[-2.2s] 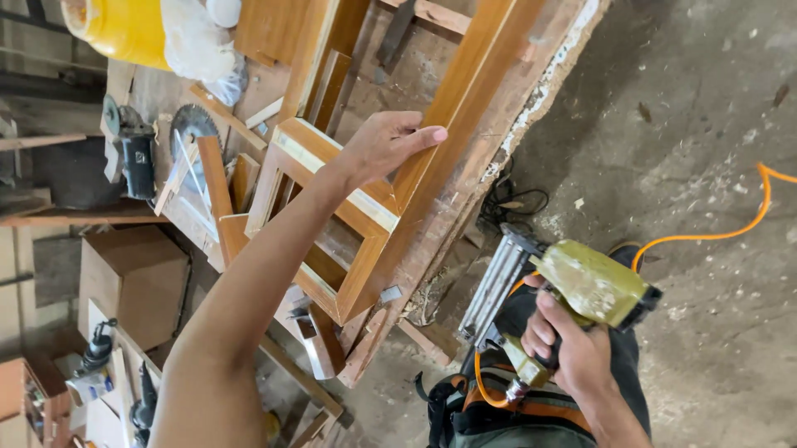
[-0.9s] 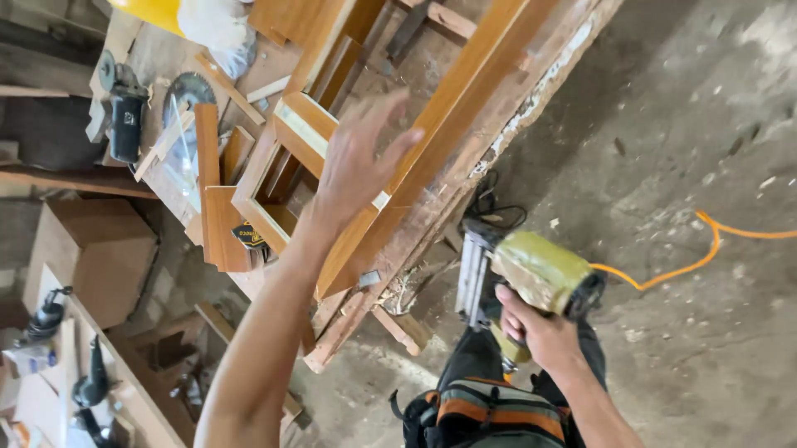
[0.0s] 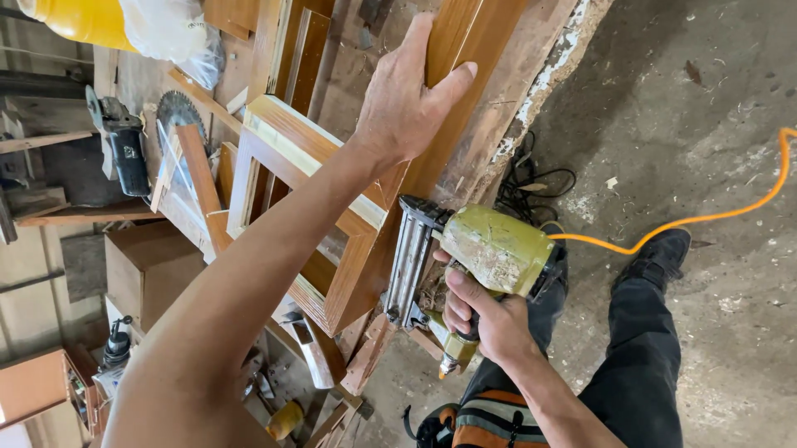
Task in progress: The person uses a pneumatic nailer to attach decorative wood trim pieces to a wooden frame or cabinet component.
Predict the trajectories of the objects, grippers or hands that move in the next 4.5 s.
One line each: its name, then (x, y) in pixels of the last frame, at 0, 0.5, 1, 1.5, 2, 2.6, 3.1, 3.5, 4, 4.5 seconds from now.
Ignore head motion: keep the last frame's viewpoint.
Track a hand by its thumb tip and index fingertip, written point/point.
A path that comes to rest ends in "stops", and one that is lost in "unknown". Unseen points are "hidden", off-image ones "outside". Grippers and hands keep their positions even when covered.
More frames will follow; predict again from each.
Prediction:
olive-green pneumatic nail gun: (476, 264) (473, 265) (472, 265) (475, 265) (474, 267) (476, 263) outside outside outside outside
left hand: (467, 66)/(443, 26) (466, 67)/(445, 20) (466, 66)/(448, 8) (468, 68)/(449, 6) (468, 69)/(447, 9) (468, 67)/(449, 9) (459, 66)/(431, 19) (397, 18)/(413, 31) (419, 29)/(416, 16) outside
right hand: (455, 275)/(438, 257) (454, 274)/(435, 258) (452, 274)/(435, 259) (452, 276)/(436, 264) (450, 277)/(437, 274) (450, 274)/(442, 276) outside unknown

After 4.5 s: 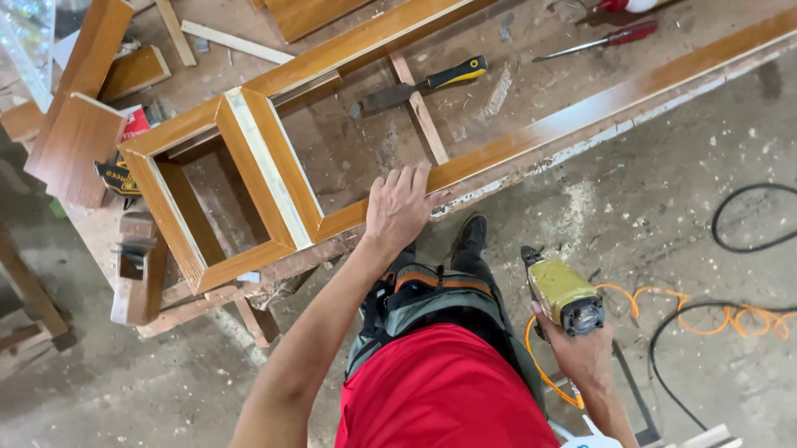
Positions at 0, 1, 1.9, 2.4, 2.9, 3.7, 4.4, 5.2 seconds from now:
olive-green pneumatic nail gun: (563, 296) (567, 228) (500, 188) (494, 192) (491, 188) (626, 223) (761, 201) (794, 135)
left hand: (441, 194)/(424, 160) (450, 190)/(428, 169) (446, 192)/(429, 166) (445, 191)/(428, 164) (442, 189)/(430, 166) (448, 191)/(427, 171) (558, 146)/(534, 111) (632, 113)/(611, 95)
right hand: (536, 311)/(550, 301) (542, 243)/(544, 228) (477, 202)/(490, 203) (469, 203)/(488, 208) (468, 204)/(491, 219) (595, 233)/(603, 235) (726, 211)/(731, 223) (757, 147)/(759, 145)

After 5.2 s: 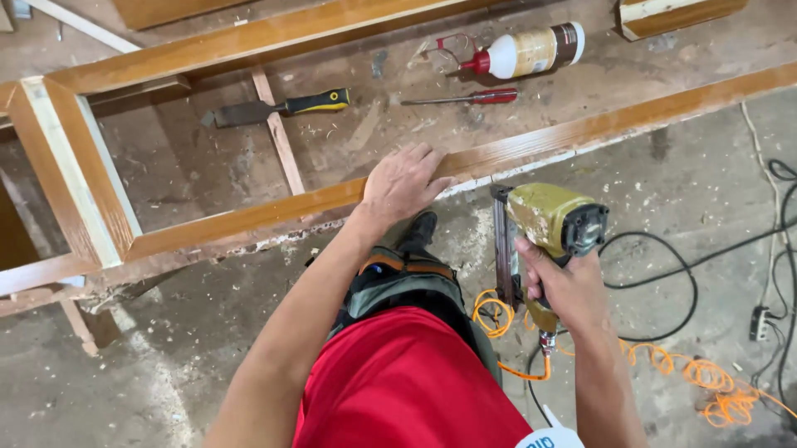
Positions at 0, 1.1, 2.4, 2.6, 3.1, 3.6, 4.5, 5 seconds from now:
olive-green pneumatic nail gun: (548, 239) (515, 186) (504, 187) (503, 187) (501, 186) (503, 184) (494, 185) (641, 218)
left hand: (449, 183)/(436, 161) (447, 158)/(434, 159) (416, 183)/(420, 155) (415, 183)/(420, 156) (409, 185)/(419, 155) (414, 184)/(417, 154) (405, 181)/(418, 152) (501, 177)/(490, 122)
right hand: (519, 244)/(526, 241) (488, 192)/(495, 191) (475, 192)/(485, 196) (474, 192)/(485, 199) (472, 193)/(484, 193) (475, 191)/(488, 190) (466, 192)/(476, 191) (605, 223)/(608, 222)

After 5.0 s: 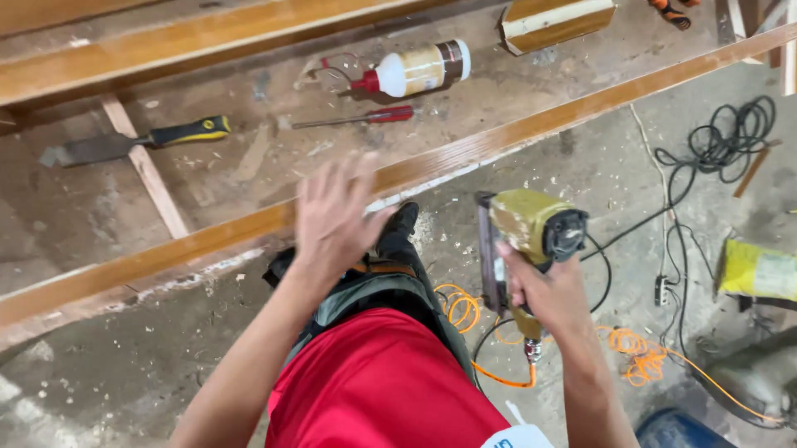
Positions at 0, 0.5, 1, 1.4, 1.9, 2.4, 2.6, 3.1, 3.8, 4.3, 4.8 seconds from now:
olive-green pneumatic nail gun: (529, 243) (620, 190) (596, 152) (589, 145) (588, 143) (586, 139) (580, 141) (701, 161) (748, 102) (739, 88) (740, 82)
left hand: (396, 209)/(375, 154) (500, 151)/(510, 123) (488, 151)/(505, 118) (489, 151)/(505, 114) (495, 148)/(498, 113) (499, 147)/(500, 113) (499, 145)/(499, 111) (547, 139)/(537, 103) (632, 102)/(634, 69) stops
right hand: (498, 250)/(501, 247) (594, 195)/(599, 196) (571, 162)/(574, 160) (565, 154)/(563, 151) (564, 152)/(570, 153) (559, 149)/(566, 154) (555, 151)/(561, 158) (677, 169)/(673, 172) (726, 113)/(722, 113) (717, 96)/(714, 95) (714, 92)/(712, 93)

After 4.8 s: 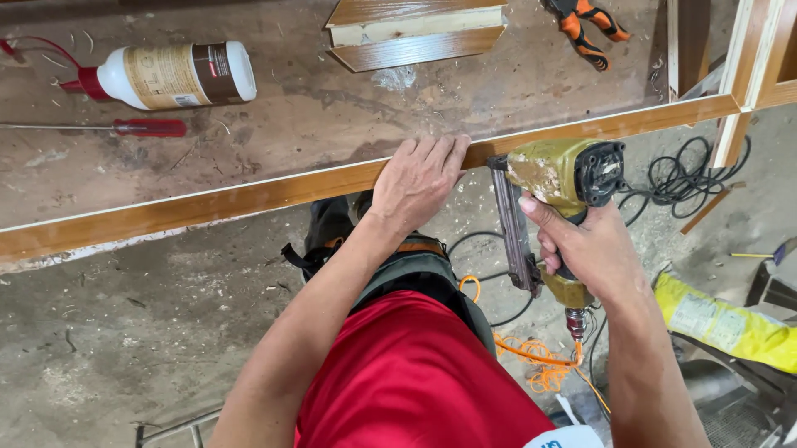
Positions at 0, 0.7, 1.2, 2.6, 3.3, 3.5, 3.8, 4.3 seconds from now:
olive-green pneumatic nail gun: (558, 199) (555, 198) (583, 211) (721, 173) (723, 164) (724, 162) (717, 160) (709, 181)
left hand: (459, 173)/(462, 131) (465, 171)/(461, 131) (470, 174)/(466, 137) (607, 145)/(608, 110) (605, 144)/(607, 110) (606, 145)/(608, 110) (607, 144)/(608, 109) (611, 144)/(617, 108)
right hand: (524, 204)/(531, 200) (519, 203)/(531, 213) (555, 220)/(563, 228) (692, 179)/(690, 178) (692, 168)/(684, 165) (689, 166)/(690, 170) (684, 168)/(696, 188) (683, 192)/(687, 208)

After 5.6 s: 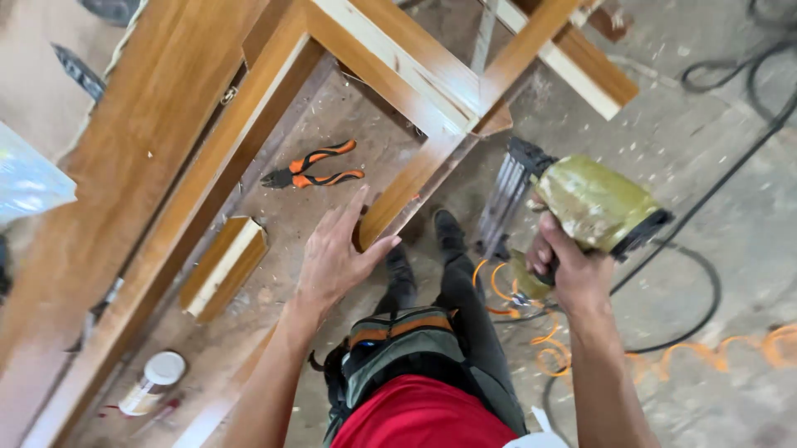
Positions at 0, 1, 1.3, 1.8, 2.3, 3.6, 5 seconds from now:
olive-green pneumatic nail gun: (573, 214) (450, 264) (449, 265) (447, 263) (446, 260) (367, 369) (350, 378)
left hand: (395, 236)/(362, 182) (395, 228)/(387, 196) (397, 229)/(389, 197) (396, 229)/(389, 196) (392, 228)/(383, 193) (280, 366)/(264, 337) (284, 379)/(275, 346)
right hand: (545, 224)/(539, 223) (456, 260)/(429, 256) (454, 260)/(427, 256) (454, 260)/(427, 257) (450, 258)/(426, 263) (375, 368)/(354, 358) (349, 378)/(330, 370)

